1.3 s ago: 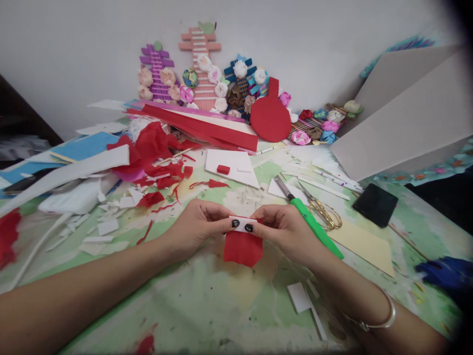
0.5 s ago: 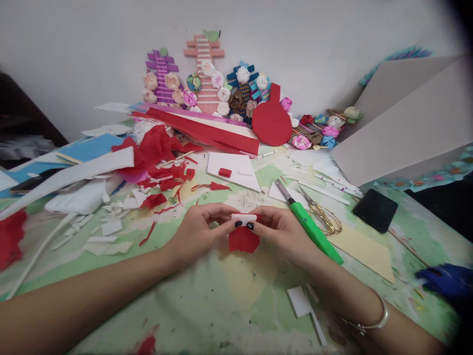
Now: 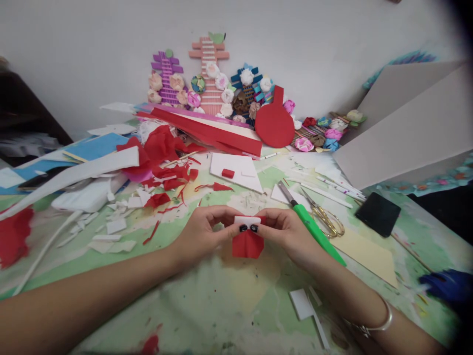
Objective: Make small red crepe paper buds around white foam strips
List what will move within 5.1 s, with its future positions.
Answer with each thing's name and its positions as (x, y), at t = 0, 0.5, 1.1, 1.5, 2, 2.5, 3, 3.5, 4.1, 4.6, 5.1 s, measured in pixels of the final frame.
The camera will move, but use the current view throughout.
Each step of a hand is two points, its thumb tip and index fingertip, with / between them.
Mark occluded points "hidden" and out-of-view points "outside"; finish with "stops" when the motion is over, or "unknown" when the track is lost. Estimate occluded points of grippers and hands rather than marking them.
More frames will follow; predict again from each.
red crepe paper piece with white foam strip: (248, 238) (241, 240) (246, 236) (247, 255) (233, 218) (231, 215) (239, 218) (238, 231) (234, 216) (225, 209) (224, 211)
gold-handled scissors: (322, 215) (322, 215) (322, 215) (322, 215) (322, 214) (331, 183) (272, 222) (270, 224) stops
left hand: (244, 225)/(247, 220) (247, 227)/(249, 228) (238, 208)/(247, 213) (251, 253)/(259, 244) (239, 217)/(238, 210) (237, 213)/(236, 205) (251, 220)/(243, 209) (250, 223)/(244, 227) (244, 214)/(242, 219) (236, 208)/(236, 205) (237, 210)/(235, 205)
right hand: (252, 228)/(251, 230) (249, 230)/(252, 238) (256, 226)/(251, 227) (259, 226)/(244, 217) (322, 216)/(324, 215) (323, 187)/(323, 180) (251, 234)/(264, 226) (250, 245)/(263, 232) (251, 240)/(266, 234) (255, 238)/(268, 225) (255, 234)/(270, 228)

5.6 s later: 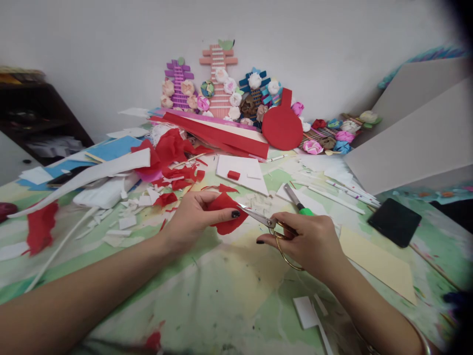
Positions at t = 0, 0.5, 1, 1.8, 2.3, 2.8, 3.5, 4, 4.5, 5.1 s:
red crepe paper piece with white foam strip: (228, 213) (229, 212) (228, 213) (229, 213) (231, 218) (230, 217) (234, 222) (237, 228) stops
left hand: (239, 212)/(237, 209) (239, 212)/(237, 209) (240, 213)/(236, 209) (240, 214)/(237, 210) (244, 220)/(240, 218) (243, 218)/(239, 215) (245, 222)/(239, 222) (249, 232)/(246, 229) stops
right hand: (258, 238)/(276, 233) (259, 237)/(277, 230) (259, 242)/(276, 230) (260, 238)/(279, 231) (256, 244)/(273, 232) (257, 242)/(275, 233) (257, 243)/(277, 236) (251, 250)/(266, 234) (253, 250)/(269, 235) (253, 247)/(275, 241)

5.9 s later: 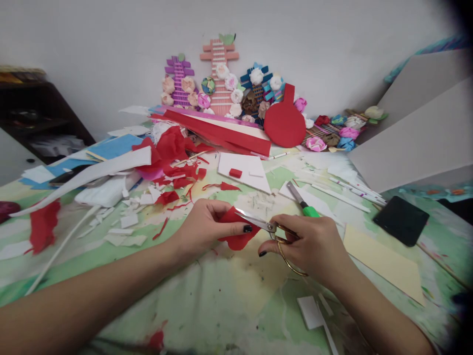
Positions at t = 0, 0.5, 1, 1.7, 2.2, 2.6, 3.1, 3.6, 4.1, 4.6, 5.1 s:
red crepe paper piece with white foam strip: (238, 228) (239, 227) (238, 230) (239, 231) (238, 223) (237, 219) (248, 234) (248, 238) (242, 229) (244, 222) (242, 220)
gold-handled scissors: (271, 229) (274, 226) (268, 231) (270, 232) (280, 221) (283, 215) (267, 216) stops
left hand: (251, 229)/(246, 231) (251, 228)/(246, 229) (249, 232)/(249, 230) (251, 232)/(250, 230) (250, 224)/(244, 223) (245, 223)/(244, 218) (254, 237)/(255, 239) (257, 238)/(254, 242) (253, 224)/(252, 228) (249, 226)/(253, 224) (242, 223)/(256, 226)
right hand: (259, 248)/(275, 231) (260, 240)/(280, 234) (255, 248)/(274, 241) (254, 247)/(278, 243) (262, 239)/(281, 231) (273, 225)/(282, 223) (273, 221)/(262, 230) (274, 223)/(274, 235) (269, 229)/(265, 235) (289, 207)/(294, 220) (269, 219)/(268, 235)

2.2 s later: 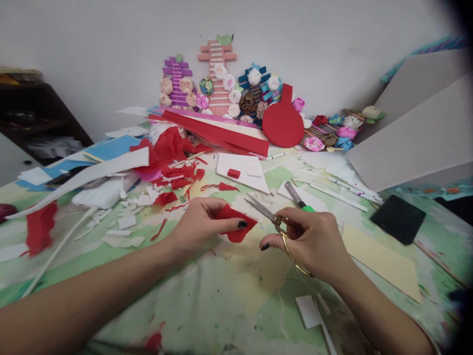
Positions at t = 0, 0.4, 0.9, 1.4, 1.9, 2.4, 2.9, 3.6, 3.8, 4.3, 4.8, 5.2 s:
red crepe paper piece with white foam strip: (236, 223) (235, 220) (246, 234) (246, 238) (240, 229) (242, 222) (240, 220) (239, 244) (241, 243) (242, 230) (237, 220) (239, 225)
gold-handled scissors: (277, 221) (280, 215) (265, 216) (265, 216) (265, 216) (265, 216) (265, 216) (265, 216) (265, 216) (269, 222) (281, 208) (269, 231)
left hand: (248, 224)/(241, 224) (243, 223)/(242, 218) (252, 237)/(252, 239) (255, 238)/(252, 242) (251, 224)/(250, 228) (246, 226)/(251, 224) (239, 223)/(253, 226) (252, 234)/(255, 212) (253, 235)/(248, 238) (244, 220)/(243, 217) (239, 210)/(239, 209) (239, 218)/(241, 215)
right hand: (259, 239)/(279, 230) (271, 225)/(280, 222) (271, 221)/(260, 230) (271, 223)/(272, 235) (267, 228)/(263, 235) (287, 207)/(291, 220) (267, 219)/(266, 235) (256, 243)/(260, 251) (263, 227)/(260, 234) (283, 236)/(279, 226) (275, 223)/(275, 213) (258, 259)/(271, 243)

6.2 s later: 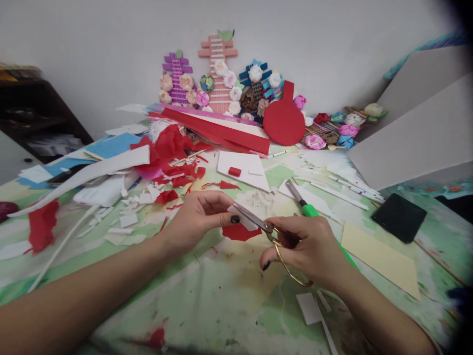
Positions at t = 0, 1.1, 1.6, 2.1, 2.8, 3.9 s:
red crepe paper piece with white foam strip: (241, 223) (237, 217) (241, 222) (243, 228) (239, 225) (294, 214)
gold-handled scissors: (271, 232) (272, 227) (270, 231) (270, 233) (280, 216) (284, 204)
left hand: (243, 218)/(240, 213) (240, 211)/(239, 208) (244, 217)/(245, 214) (244, 223)/(245, 218) (242, 215)/(242, 215) (264, 303)/(288, 262)
right hand: (255, 255)/(259, 234) (258, 246)/(271, 237) (253, 250)/(268, 239) (252, 258)/(273, 250) (266, 223)/(280, 228) (306, 212)/(299, 208)

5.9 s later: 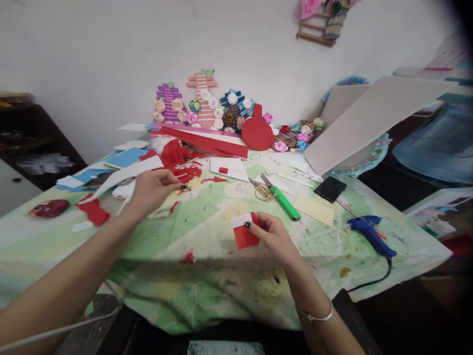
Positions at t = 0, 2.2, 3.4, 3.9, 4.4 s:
blue hot glue gun: (370, 233) (425, 222) (272, 231) (281, 229) (271, 234)
left hand: (185, 185)/(178, 187) (236, 267)/(241, 231) (231, 237)/(238, 224) unknown
right hand: (248, 225)/(246, 227) (396, 216)/(395, 214) (265, 227)/(267, 239) (273, 225)/(270, 238) (265, 230)/(265, 240)

